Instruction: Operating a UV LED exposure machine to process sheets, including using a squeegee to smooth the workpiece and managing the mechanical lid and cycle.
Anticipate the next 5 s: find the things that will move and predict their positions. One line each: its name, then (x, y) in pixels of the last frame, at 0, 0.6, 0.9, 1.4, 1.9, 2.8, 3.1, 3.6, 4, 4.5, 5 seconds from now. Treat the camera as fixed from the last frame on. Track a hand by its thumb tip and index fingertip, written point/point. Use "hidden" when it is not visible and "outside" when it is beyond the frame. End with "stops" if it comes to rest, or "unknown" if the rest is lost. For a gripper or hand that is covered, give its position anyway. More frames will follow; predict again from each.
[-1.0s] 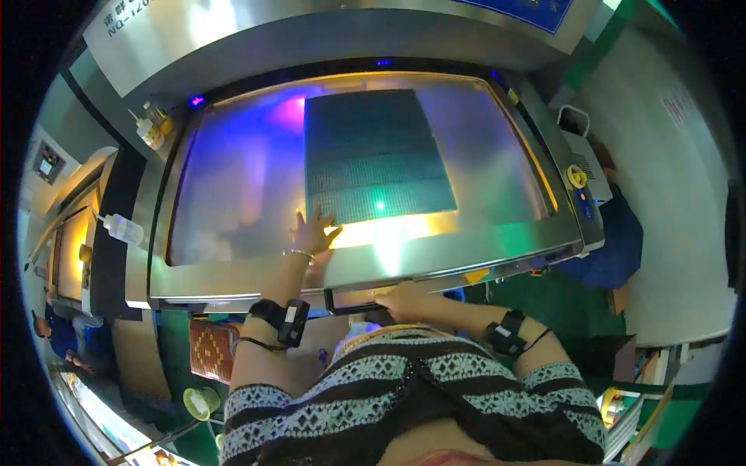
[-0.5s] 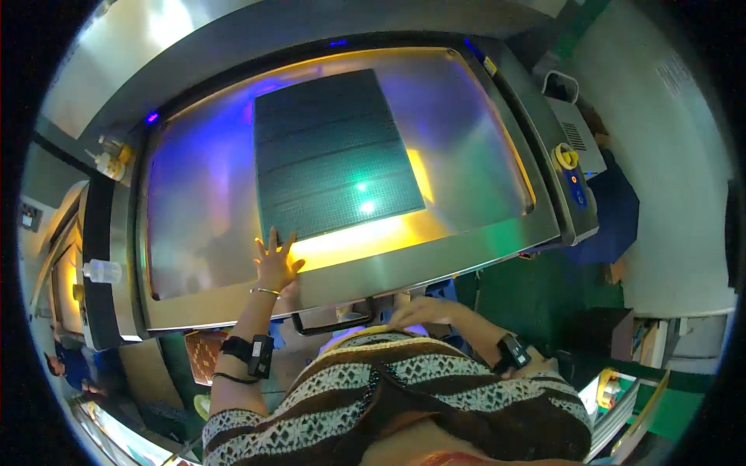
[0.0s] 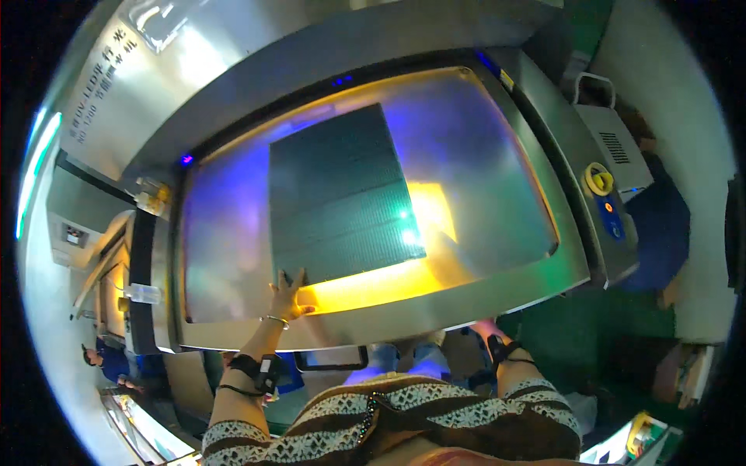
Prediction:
yellow squeegee with blue blade: hidden hidden (477, 326) (484, 333) (545, 366) (393, 270) (393, 270) (393, 283) stops
right hand: (467, 316)/(479, 293) (455, 345)/(478, 319) (471, 341)/(487, 321) (477, 328)/(482, 318) (516, 402)/(530, 388) (427, 270)/(413, 262) (423, 272)/(410, 262) (426, 287)/(407, 269) stops

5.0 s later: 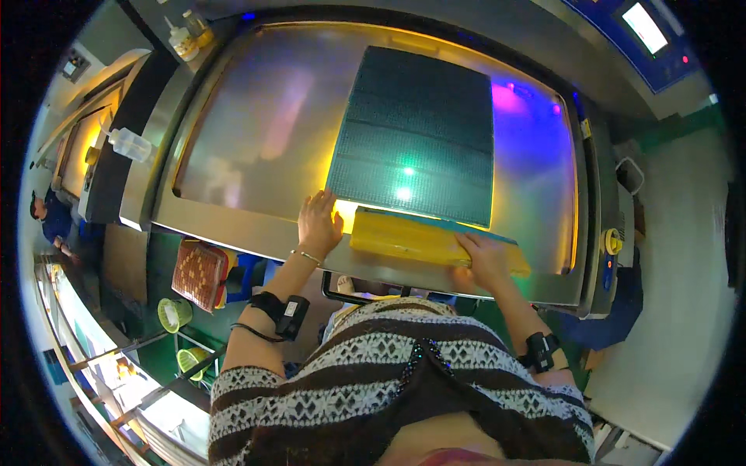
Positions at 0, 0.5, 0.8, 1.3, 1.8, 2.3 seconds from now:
yellow squeegee with blue blade: (436, 241) (442, 232) (470, 78) (436, 223) (415, 46) (407, 192)
left hand: (336, 214)/(333, 196) (299, 139)/(282, 126) unknown
right hand: (463, 263)/(461, 236) (478, 238)/(469, 215) (489, 95)/(480, 83) (482, 216)/(463, 195) (446, 59)/(440, 50) (436, 203)/(428, 196)

